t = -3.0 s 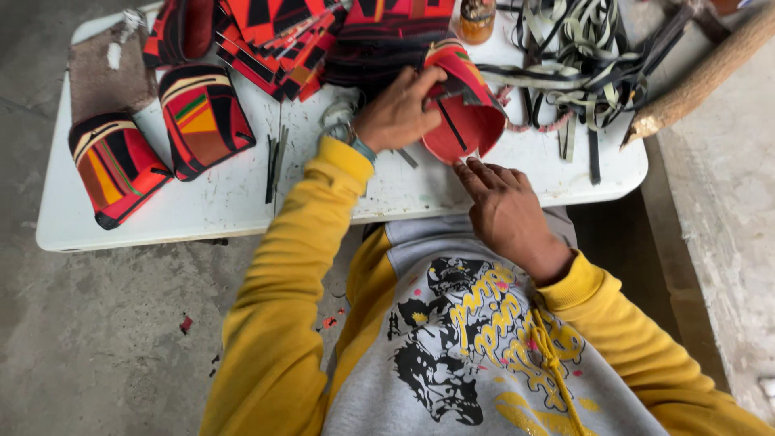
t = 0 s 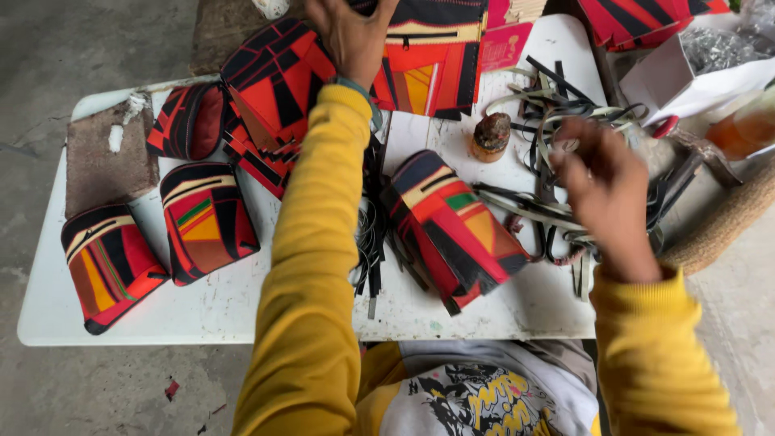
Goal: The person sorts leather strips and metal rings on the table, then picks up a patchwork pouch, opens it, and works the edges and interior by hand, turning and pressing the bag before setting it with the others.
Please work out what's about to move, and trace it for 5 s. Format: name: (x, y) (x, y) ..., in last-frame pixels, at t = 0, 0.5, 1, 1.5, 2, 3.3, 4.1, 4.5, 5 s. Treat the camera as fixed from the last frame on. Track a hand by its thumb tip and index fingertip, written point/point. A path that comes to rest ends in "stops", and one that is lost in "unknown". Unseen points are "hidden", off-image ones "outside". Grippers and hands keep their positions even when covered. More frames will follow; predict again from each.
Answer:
open-ended patchwork pouch: (453, 230) (453, 230) (453, 230) (439, 247) (454, 260) (473, 242) (463, 225) (463, 223) (458, 232)
stack of flat zippered patchwork panels: (430, 55) (418, 53) (423, 181) stops
left hand: outside outside (391, 50)/(341, 4) (410, 220)/(435, 185) (465, 319)/(472, 311) (481, 238)/(484, 225) (479, 181)/(463, 148) (470, 185)/(461, 164) (464, 187)/(457, 166)
right hand: (552, 158)/(558, 138) (462, 26)/(484, 22) (526, 71)/(567, 15) (643, 248)/(607, 227) (533, 352)/(521, 310) (505, 370)/(500, 347) (445, 270)/(447, 234) (443, 263)/(452, 245) (490, 346)/(489, 301)

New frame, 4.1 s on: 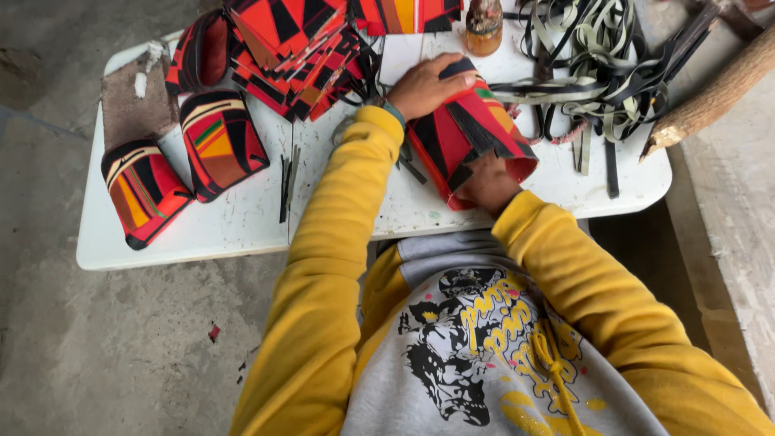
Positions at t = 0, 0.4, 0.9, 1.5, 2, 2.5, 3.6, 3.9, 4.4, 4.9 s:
open-ended patchwork pouch: (466, 133) (466, 134) (460, 142) (457, 134) (465, 137) (471, 55) (448, 92) (431, 83) (463, 89) (469, 81)
bunch of black and grey leather strips: (545, 91) (545, 91) (545, 91) (545, 91) (545, 91) (545, 91) (492, 36) (576, 133) (551, 160) (551, 160)
left hand: (476, 74)/(461, 49) (468, 82)/(461, 68) (464, 91)/(458, 74) (465, 87)/(459, 85) (467, 89)/(456, 75) (375, 50)/(375, 14) (426, 145)/(461, 113) (422, 90)/(441, 73) (498, 100)/(486, 80) (367, 60)/(346, 48)
right hand: (452, 187)/(454, 153) (451, 182)/(460, 166) (491, 237)/(489, 192) (455, 180)/(453, 165) (475, 219)/(482, 172) (475, 139)/(473, 116) (523, 39)/(513, 13) (589, 150)/(561, 116) (566, 162)/(557, 119) (495, 194)/(494, 178)

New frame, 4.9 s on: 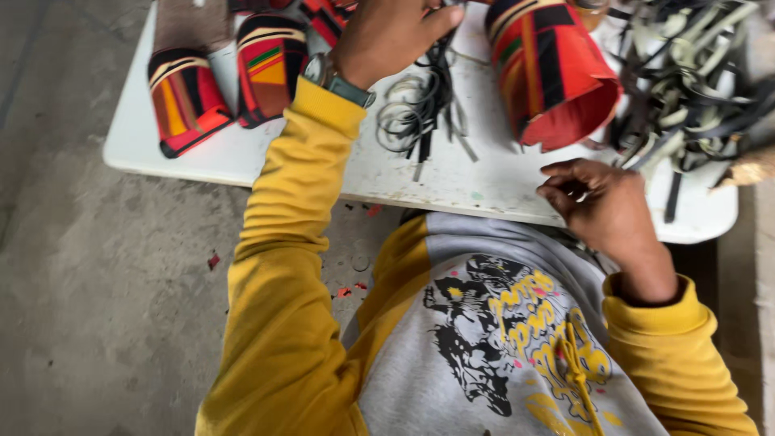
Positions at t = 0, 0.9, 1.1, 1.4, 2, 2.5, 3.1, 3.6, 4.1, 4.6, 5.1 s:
open-ended patchwork pouch: (552, 73) (552, 73) (552, 73) (552, 73) (552, 73) (540, 71) (529, 94) (530, 96) (545, 95) (528, 98) (527, 98)
short black leather strip: hidden hidden hidden (435, 76) (458, 109) (563, 176) hidden hidden hidden hidden hidden
left hand: (456, 18)/outside (443, 38)/(436, 37) (446, 69)/(426, 65) (438, 83)/(429, 81) (465, 121)/(456, 87) (503, 123)/(505, 60) (482, 153)/(478, 103) (484, 156)/(479, 103) (482, 187)/(490, 161) (501, 207)/(481, 159) (505, 197)/(488, 151)
right hand: (544, 191)/(547, 175) (463, 194)/(461, 181) (464, 190)/(462, 177) (459, 185)/(458, 173) (468, 160)/(467, 146) (559, 193)/(558, 182) (504, 131)/(505, 110) (506, 129)/(512, 106) (511, 134)/(518, 109) (502, 128)/(506, 111) (498, 125)/(507, 109)

